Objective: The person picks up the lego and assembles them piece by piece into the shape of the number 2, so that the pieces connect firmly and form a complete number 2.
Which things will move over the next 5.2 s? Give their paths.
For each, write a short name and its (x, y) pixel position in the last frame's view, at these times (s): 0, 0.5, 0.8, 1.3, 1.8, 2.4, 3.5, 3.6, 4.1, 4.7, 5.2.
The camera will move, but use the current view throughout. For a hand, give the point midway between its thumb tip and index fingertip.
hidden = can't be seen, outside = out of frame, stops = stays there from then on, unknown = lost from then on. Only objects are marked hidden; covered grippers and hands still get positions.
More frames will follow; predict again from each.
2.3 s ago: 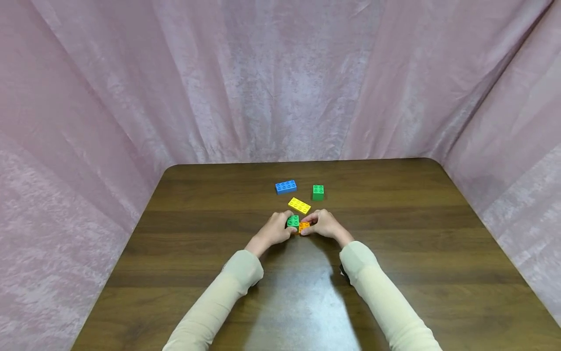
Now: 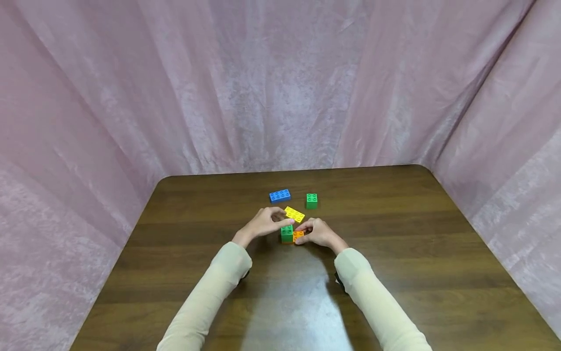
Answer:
blue long lego brick: (280, 196) (280, 196) (280, 196) (280, 196) (282, 198) (278, 198) (275, 201) (277, 204) (283, 220) (291, 224) (292, 226)
left hand: (287, 218) (276, 202) (271, 198) (271, 199) (273, 198) (272, 200) (267, 202) (269, 205) (275, 220) (283, 223) (285, 223)

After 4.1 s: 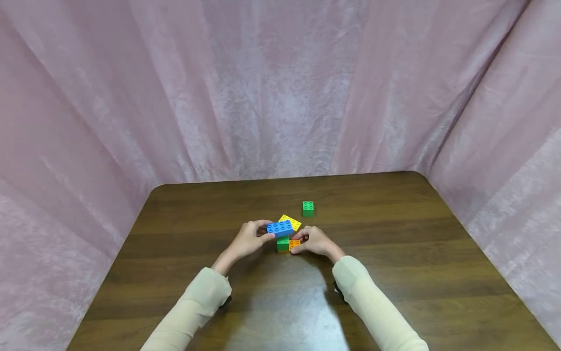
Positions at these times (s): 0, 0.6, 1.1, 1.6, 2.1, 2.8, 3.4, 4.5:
left hand: (272, 229) (280, 231) (282, 231) stops

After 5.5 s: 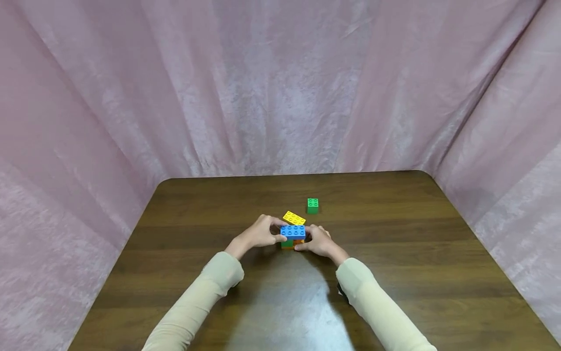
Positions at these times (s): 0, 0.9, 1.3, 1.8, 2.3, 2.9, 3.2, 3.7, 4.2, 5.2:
green square lego brick: (313, 206) (313, 206) (313, 206) (313, 206) (313, 206) (311, 206) (310, 206) (313, 208) (311, 204) (303, 218)
right hand: (293, 241) (303, 238) (317, 223) (317, 211) (312, 204) (311, 205) (312, 206) (315, 206) (312, 203) (303, 217)

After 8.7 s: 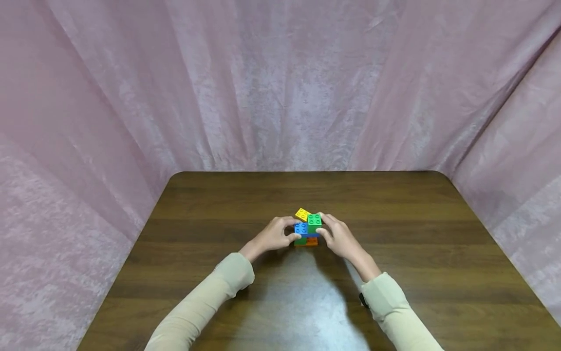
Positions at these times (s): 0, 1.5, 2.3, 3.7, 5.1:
left hand: (299, 228) (299, 228) (297, 228) (302, 213) (295, 217)

